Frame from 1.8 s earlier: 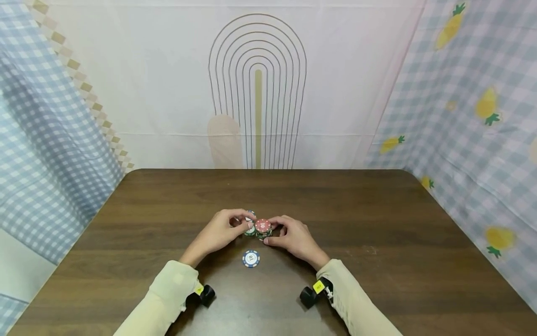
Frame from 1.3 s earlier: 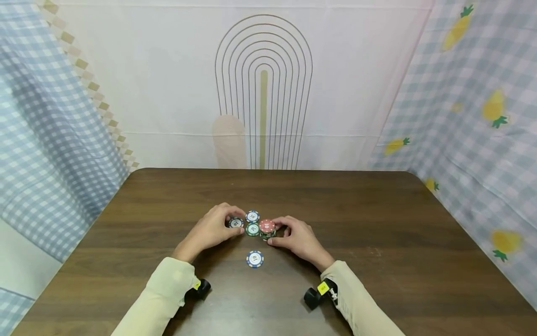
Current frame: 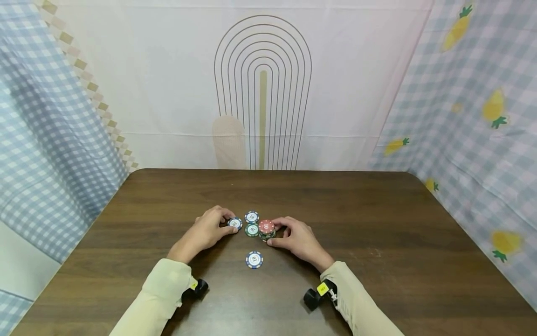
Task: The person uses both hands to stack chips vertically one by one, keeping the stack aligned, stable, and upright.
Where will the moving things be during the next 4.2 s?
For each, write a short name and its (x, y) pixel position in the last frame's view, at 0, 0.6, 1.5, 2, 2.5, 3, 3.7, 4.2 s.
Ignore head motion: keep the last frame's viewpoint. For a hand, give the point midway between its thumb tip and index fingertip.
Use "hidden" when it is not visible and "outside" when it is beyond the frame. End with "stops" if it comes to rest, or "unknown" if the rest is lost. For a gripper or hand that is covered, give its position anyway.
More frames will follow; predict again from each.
blue and white poker chip: (235, 224) (234, 220) (249, 220) (259, 225) (260, 225) (262, 224) (267, 226) (267, 226)
left hand: (238, 224) (237, 220) (251, 220) (259, 223) (262, 225) (259, 227) (259, 227) (252, 223)

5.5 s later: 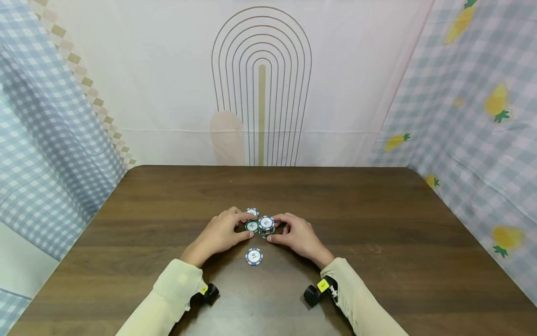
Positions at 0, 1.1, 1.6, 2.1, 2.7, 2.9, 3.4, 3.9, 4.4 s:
green and white poker chip: (252, 226) (248, 233) (245, 225) (246, 224) (253, 218) (255, 219) (258, 220) (262, 220) (264, 222)
left hand: (257, 226) (251, 234) (249, 228) (250, 226) (258, 219) (261, 219) (262, 220) stops

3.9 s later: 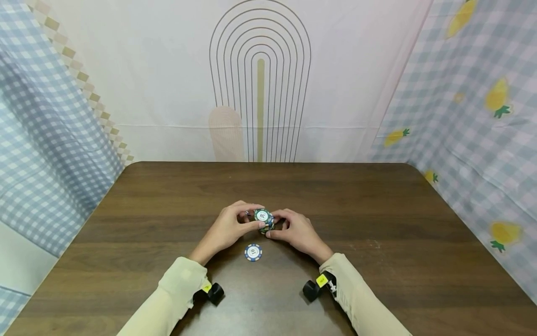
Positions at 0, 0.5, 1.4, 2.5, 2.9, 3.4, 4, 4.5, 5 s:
left hand: (266, 216) (265, 219) (268, 219) (254, 205) (251, 207) (252, 210) (252, 214) (250, 208) (252, 208)

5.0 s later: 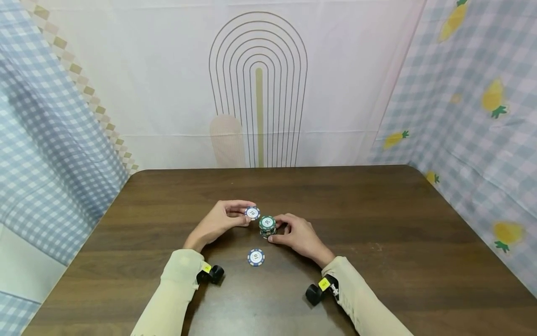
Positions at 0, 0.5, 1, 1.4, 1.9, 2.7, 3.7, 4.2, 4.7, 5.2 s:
blue and white poker chip: (253, 213) (258, 217) (263, 221) (265, 220) stops
blue and white poker chip: (256, 257) (256, 257) (256, 257) (256, 257) (256, 257) (256, 257) (258, 254) (252, 241) (249, 227) (250, 224)
left hand: (254, 213) (260, 217) (264, 220) (264, 220) (266, 221) (255, 245) (260, 256) (254, 244) (252, 229) (254, 225)

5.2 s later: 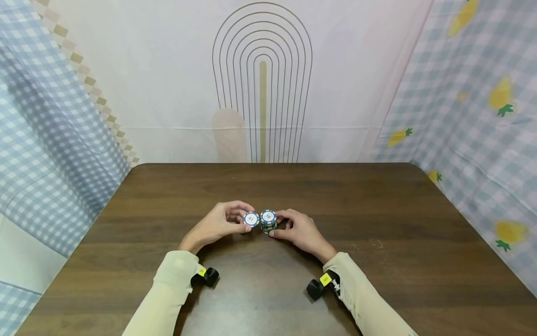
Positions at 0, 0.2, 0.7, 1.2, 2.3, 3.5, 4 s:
blue and white poker chip: (251, 219) (251, 218) (262, 216) (265, 215) stops
left hand: (255, 220) (255, 219) (264, 217) (269, 216) (268, 217) (267, 219) (270, 221)

